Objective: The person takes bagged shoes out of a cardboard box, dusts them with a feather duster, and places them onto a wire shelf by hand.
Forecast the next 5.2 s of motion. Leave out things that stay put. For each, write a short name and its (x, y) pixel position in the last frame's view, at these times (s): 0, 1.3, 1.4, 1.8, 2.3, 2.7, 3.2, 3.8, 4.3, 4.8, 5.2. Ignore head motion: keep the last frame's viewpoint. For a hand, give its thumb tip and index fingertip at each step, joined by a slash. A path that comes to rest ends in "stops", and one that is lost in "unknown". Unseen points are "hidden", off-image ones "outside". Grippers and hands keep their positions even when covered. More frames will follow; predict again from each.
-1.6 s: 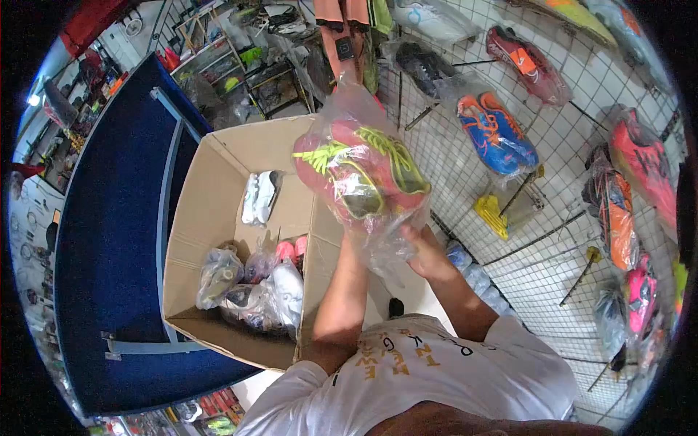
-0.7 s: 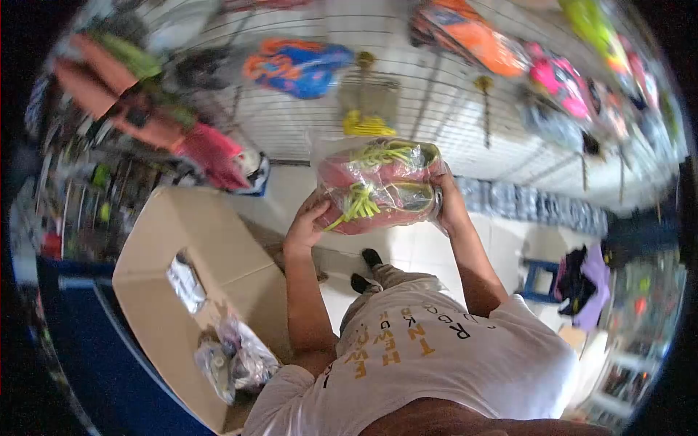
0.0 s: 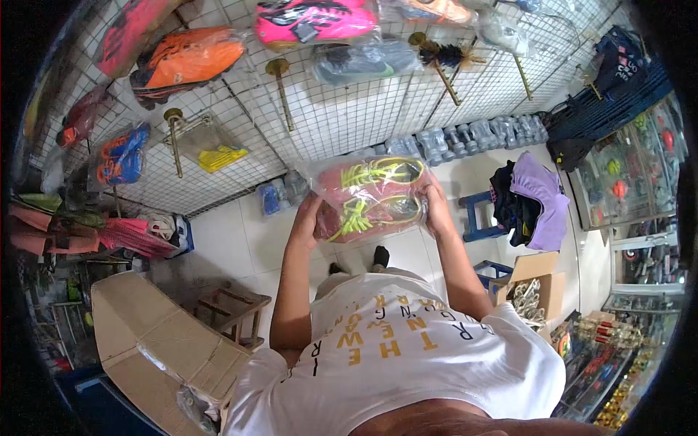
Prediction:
bagged red shoes with neon laces: (370, 199) (494, 133) (493, 130) hidden hidden hidden hidden hidden hidden hidden hidden
black feather duster: (449, 56) (449, 56) (449, 56) (449, 56) (475, 62) (501, 130) (520, 119) (541, 107) (550, 98) (534, 106) (525, 137)
left hand: (320, 192)/(327, 185) (471, 127)/(485, 118) (475, 124)/(488, 116) unknown
right hand: (424, 187)/(418, 167) (524, 125)/(513, 119) (521, 123)/(510, 118) (505, 79)/(499, 76) (497, 68)/(497, 65) (526, 155)/(525, 150) (541, 144)/(541, 144) (563, 133)/(561, 135) (562, 130)/(561, 134) (554, 140)/(553, 145) (548, 148)/(547, 149)

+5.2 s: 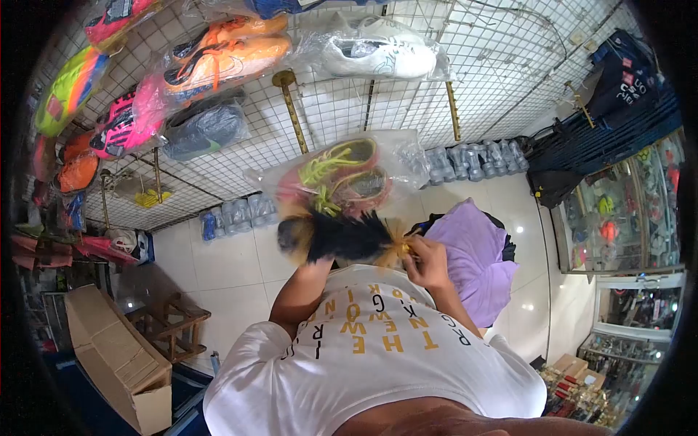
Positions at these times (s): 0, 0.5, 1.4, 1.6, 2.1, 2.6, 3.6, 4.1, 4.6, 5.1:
bagged red shoes with neon laces: hidden hidden (359, 215) (361, 216) (365, 217) (394, 208) (378, 212) (371, 223) (371, 221) (373, 215)
black feather duster: (349, 238) (440, 173) (389, 179) (466, 148) (457, 152) (471, 113) (280, 178) (385, 142) (438, 146) (440, 133)
right hand: (408, 247)/(410, 246) (420, 231)/(426, 229) (436, 217)/(441, 213) (449, 199)/(449, 199) (420, 218)/(429, 197) (425, 195)/(440, 171) (334, 239)/(343, 214) (403, 201)/(409, 191) (418, 207)/(420, 196) (420, 195)/(428, 188)

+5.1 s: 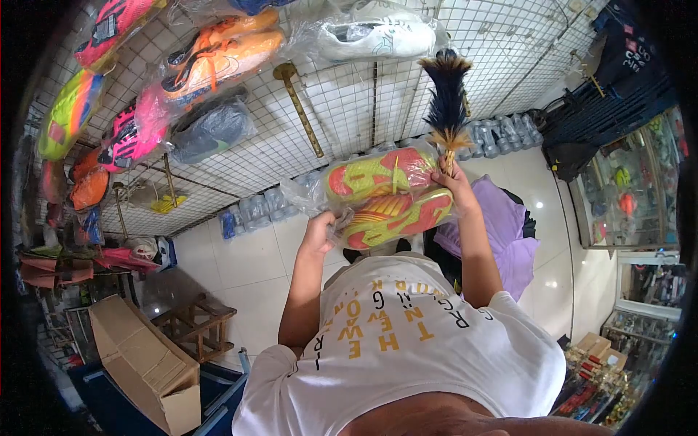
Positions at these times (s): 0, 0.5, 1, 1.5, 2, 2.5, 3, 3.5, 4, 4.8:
bagged red shoes with neon laces: (387, 198) (390, 190) (377, 163) (383, 162) (377, 176) (370, 161) (369, 166) (370, 175) (376, 183) (368, 201)
black feather duster: (447, 109) (463, 97) (448, 157) (370, 189) (432, 131) (369, 210) (453, 147) (376, 178) (432, 139) (329, 97)
left hand: (335, 218)/(344, 209) (335, 222)/(349, 205) (334, 201)/(344, 181) (335, 205)/(339, 193) (333, 218)/(336, 197) (324, 207)/(330, 186) (328, 207)/(336, 184) (328, 215)/(329, 198) (334, 218)/(338, 200) (330, 229)/(339, 216)
right hand: (433, 174)/(440, 166) (464, 152)/(465, 152) (442, 212)/(446, 209) (425, 218)/(433, 219) (457, 172)/(465, 181) (427, 224)/(434, 221) (445, 201)/(449, 206) (433, 195)/(440, 201) (450, 185)/(456, 194) (386, 114)/(385, 107)

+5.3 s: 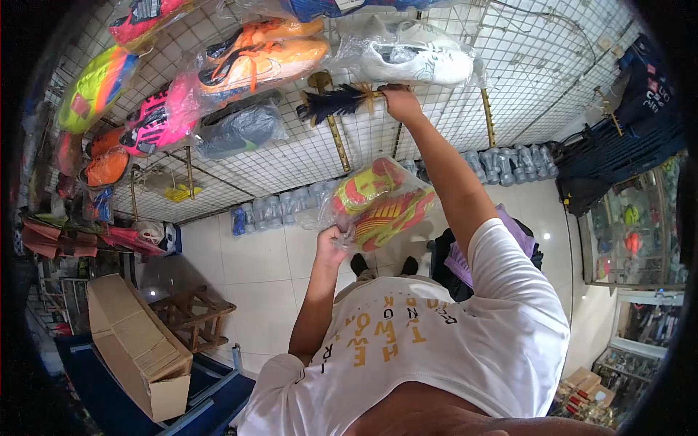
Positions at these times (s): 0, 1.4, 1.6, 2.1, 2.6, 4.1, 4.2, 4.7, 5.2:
bagged red shoes with neon laces: (381, 204) (418, 176) (417, 177) (441, 178) (482, 193) (568, 94) (562, 83) (547, 81) (549, 81)
left hand: (339, 233)/(346, 224) (412, 208)/(373, 178) (344, 207)/(351, 189) (370, 177)/(386, 167) (430, 166)/(443, 165) (543, 70)/(551, 76) (541, 63)/(547, 67) (524, 63)/(525, 63) (524, 69)/(519, 75)
right hand: (388, 99)/(380, 90) (474, 196)/(449, 162) (475, 192)/(455, 162) (512, 203)/(491, 174) (530, 220)/(519, 201) (598, 106)/(590, 98) (590, 95)/(582, 88) (573, 89)/(567, 87) (579, 96)/(569, 94)

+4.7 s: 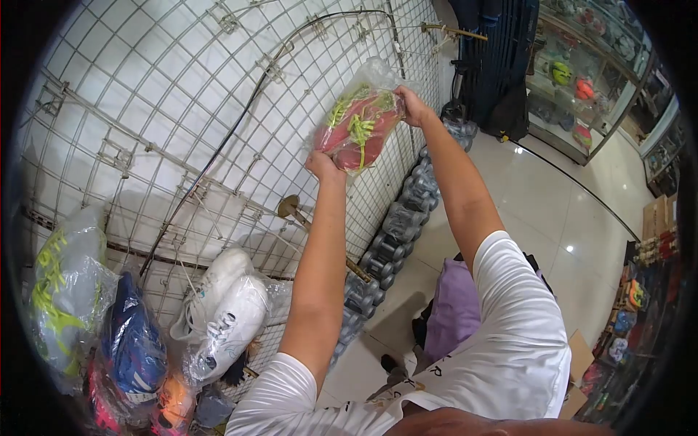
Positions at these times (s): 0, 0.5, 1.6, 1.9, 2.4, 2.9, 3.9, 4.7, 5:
left hand: (318, 144)/(322, 137) (319, 162)/(327, 164) (305, 382)/(303, 373) (294, 413)/(289, 406) (320, 426)/(321, 424) outside unknown
right hand: (393, 90)/(385, 97) (403, 91)/(395, 99) (329, 359)/(325, 351) (320, 385)/(318, 380) (362, 374)/(364, 371) (351, 406)/(353, 402) outside outside outside

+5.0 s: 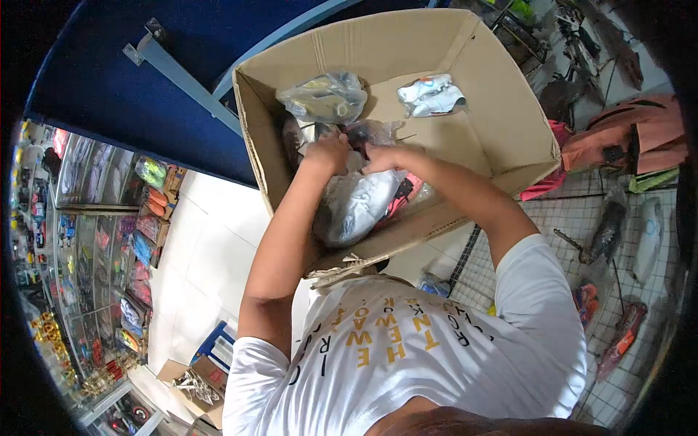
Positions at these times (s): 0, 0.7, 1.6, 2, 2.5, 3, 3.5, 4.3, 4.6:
bagged white shoes: (357, 205) (359, 204) (445, 119) (481, 166) (550, 241) (512, 328) (474, 376) outside outside
left hand: (343, 173)/(339, 142) (346, 169)/(340, 149) (363, 83)/(395, 92) (400, 109)/(431, 115) (539, 182)/(543, 184) (532, 286)/(529, 296) (514, 353)/(505, 361) outside/(419, 435) outside
right hand: (364, 174)/(368, 151) (356, 171)/(364, 158) (497, 106)/(493, 96) (535, 179)/(528, 154) (576, 266)/(579, 248) (521, 363)/(522, 358) (468, 410)/(464, 410) outside outside

